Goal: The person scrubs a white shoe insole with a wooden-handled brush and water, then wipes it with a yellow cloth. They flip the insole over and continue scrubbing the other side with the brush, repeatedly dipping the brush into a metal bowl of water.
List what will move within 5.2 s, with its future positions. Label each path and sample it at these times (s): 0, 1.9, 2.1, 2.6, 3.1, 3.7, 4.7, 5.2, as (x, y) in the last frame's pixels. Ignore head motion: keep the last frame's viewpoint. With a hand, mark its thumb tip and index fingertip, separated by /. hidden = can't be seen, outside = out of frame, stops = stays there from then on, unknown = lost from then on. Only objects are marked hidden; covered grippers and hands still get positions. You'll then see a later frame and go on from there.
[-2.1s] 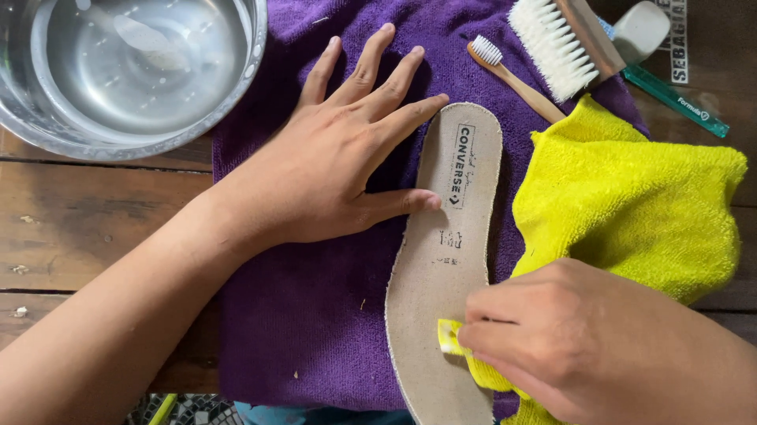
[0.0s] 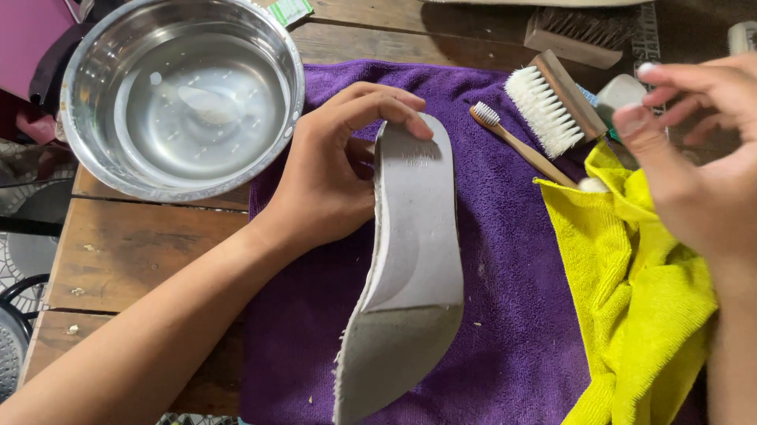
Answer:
Converse shoe insole: (408, 266) (432, 238) (450, 232) (441, 236) (432, 243) (435, 272) stops
wooden brush with white bristles: (556, 104) (556, 104) (556, 104) (602, 84) (661, 103) (209, 56) (213, 55) (214, 34)
left hand: (429, 177)/(429, 142) (424, 196)/(444, 124) (439, 197)/(439, 102) (428, 195)/(444, 111) (420, 203)/(454, 167) (421, 202)/(437, 173) (410, 196)/(419, 178) (420, 195)/(418, 154)

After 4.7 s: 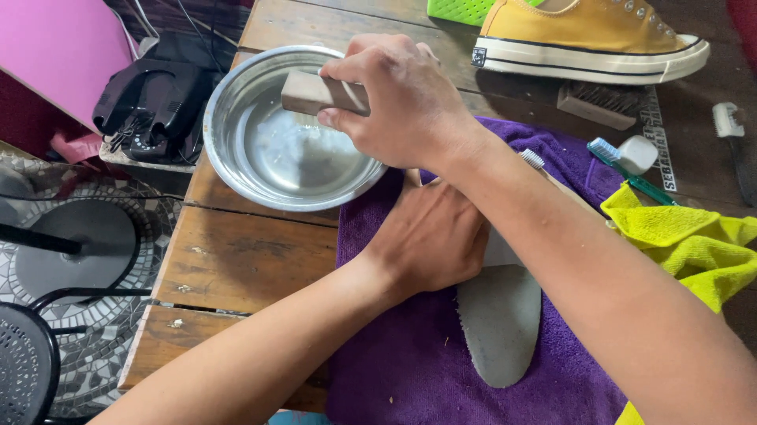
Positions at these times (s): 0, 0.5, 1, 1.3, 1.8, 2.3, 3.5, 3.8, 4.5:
Converse shoe insole: (499, 295) (499, 295) (499, 295) (499, 295) (499, 295) (511, 263) (516, 266) (515, 273) (525, 273)
wooden brush with white bristles: (323, 97) (340, 82) (362, 84) (364, 72) (379, 90) (481, 60) (552, 210) (554, 210) (565, 209)
left hand: (478, 219)/(483, 204) (484, 219)/(485, 184) (487, 216)/(480, 187) (490, 218)/(485, 180) (490, 220)/(490, 176) (491, 247)/(510, 165) (510, 262)/(518, 146) (493, 316)/(519, 138) (499, 327)/(525, 146)
right hand: (317, 117)/(323, 83) (331, 106)/(355, 83) (355, 99)/(374, 86) (360, 103)/(370, 82) (377, 118)/(382, 91) (486, 61)/(482, 41) (544, 286)/(549, 185) (533, 275)/(569, 156) (557, 270)/(576, 149)

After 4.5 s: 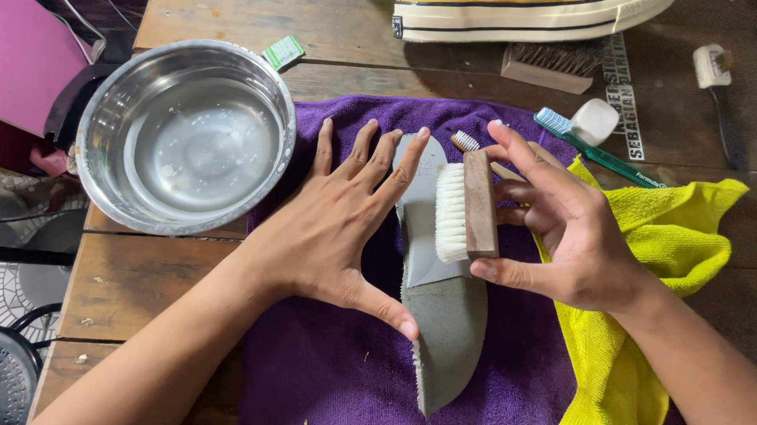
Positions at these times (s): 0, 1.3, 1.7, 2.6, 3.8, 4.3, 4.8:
Converse shoe insole: (440, 279) (455, 297) (456, 294) (449, 289) (456, 290) (462, 301) (457, 279)
wooden brush with white bristles: (467, 208) (463, 219) (458, 197) (455, 194) (430, 194) (447, 224) (443, 172)
left hand: (413, 341)/(426, 133) (448, 341)/(409, 150) (450, 329)/(410, 135) (433, 326)/(403, 120) (415, 282)/(391, 106) stops
right hand: (477, 272)/(496, 129) (459, 274)/(462, 171) (448, 253)/(438, 149) (445, 256)/(446, 146) (419, 262)/(418, 169) (431, 275)/(430, 175) (422, 246)/(428, 162)

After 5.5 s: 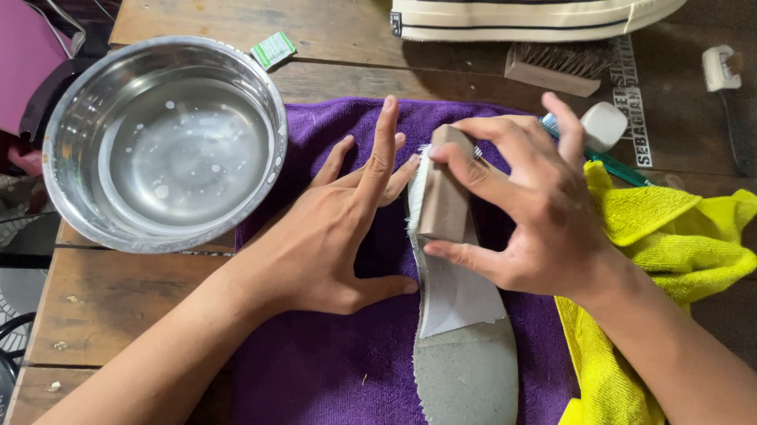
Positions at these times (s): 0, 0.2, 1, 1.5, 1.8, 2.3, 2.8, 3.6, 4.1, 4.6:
Converse shoe insole: (462, 295) (461, 329) (454, 321) (461, 302) (460, 303) (464, 304) (461, 306) (457, 313) (456, 306) (458, 322)
wooden brush with white bristles: (444, 185) (448, 241) (472, 260) (476, 224) (490, 257) (485, 238) (487, 253) (470, 245) (462, 300) (460, 255)
left hand: (416, 293)/(394, 116) (417, 289)/(396, 116) (415, 288)/(417, 133) (412, 285)/(426, 145) (411, 287)/(430, 152) (413, 285)/(427, 142) stops
right hand: (422, 255)/(433, 165) (434, 300)/(431, 205) (465, 322)/(450, 244) (481, 295)/(469, 222) (496, 314)/(474, 245) (498, 290)/(468, 235) (497, 320)/(470, 253) (459, 316)/(460, 240) (453, 365)/(452, 285) (438, 316)/(454, 251)

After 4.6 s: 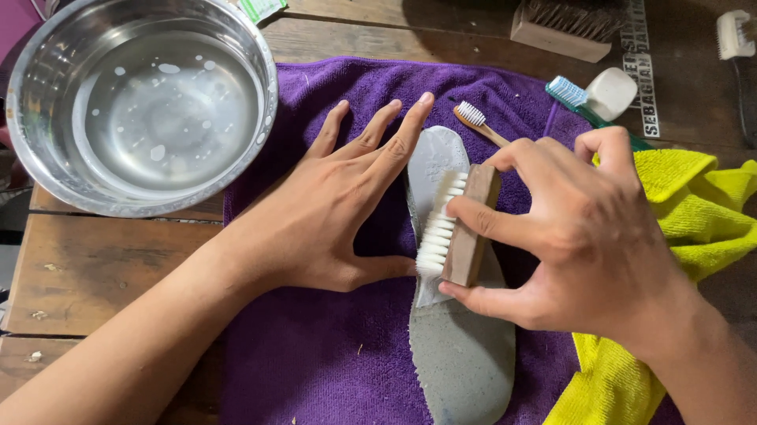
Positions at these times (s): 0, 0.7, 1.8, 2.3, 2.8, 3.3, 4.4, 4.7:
Converse shoe insole: (455, 295) (459, 280) (457, 283) (458, 279) (459, 308) (457, 280) (457, 299) (454, 301)
wooden brush with white bristles: (459, 227) (459, 159) (438, 182) (448, 163) (450, 220) (446, 169) (474, 213) (486, 226)
left hand: (420, 273)/(427, 107) (415, 274)/(423, 110) (424, 278)/(406, 88) (424, 277)/(411, 93) (418, 274)/(406, 84) (421, 274)/(415, 97) (419, 274)/(430, 100) (421, 296)/(426, 100)
right hand: (434, 289)/(452, 222) (428, 226)/(452, 145) (429, 258)/(423, 147) (428, 238)/(428, 136) (430, 287)/(429, 178) (425, 255)/(433, 156) (447, 290)/(462, 185) (470, 311)/(473, 219)

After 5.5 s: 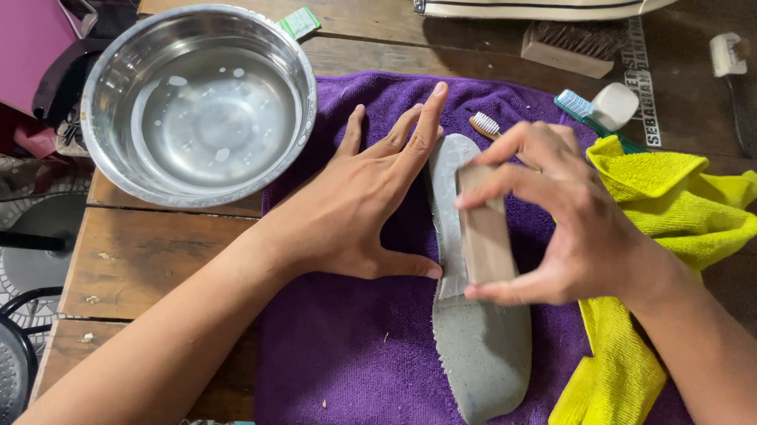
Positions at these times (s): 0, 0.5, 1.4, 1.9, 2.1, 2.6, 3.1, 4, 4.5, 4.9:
Converse shoe insole: (475, 301) (477, 275) (477, 277) (479, 274) (475, 294) (475, 278) (476, 290) (476, 298) (477, 275) (478, 278)
wooden brush with white bristles: (485, 227) (499, 169) (503, 195) (470, 182) (478, 233) (472, 206) (454, 215) (455, 220) (460, 188) (462, 190)
left hand: (439, 284)/(445, 106) (447, 279)/(446, 106) (440, 276)/(444, 111) (448, 274)/(439, 105) (449, 274)/(440, 106) (444, 277)/(432, 96) (444, 300)/(423, 78) (437, 299)/(422, 80) (433, 298)/(429, 85) (437, 299)/(427, 85)
right hand: (465, 294)/(465, 203) (490, 251)/(508, 160) (497, 262)/(480, 182) (450, 255)/(437, 172) (464, 306)/(441, 212) (478, 277)/(464, 182) (457, 275)/(443, 195) (447, 272)/(438, 192) (453, 263)/(452, 185) (450, 261)/(457, 183)

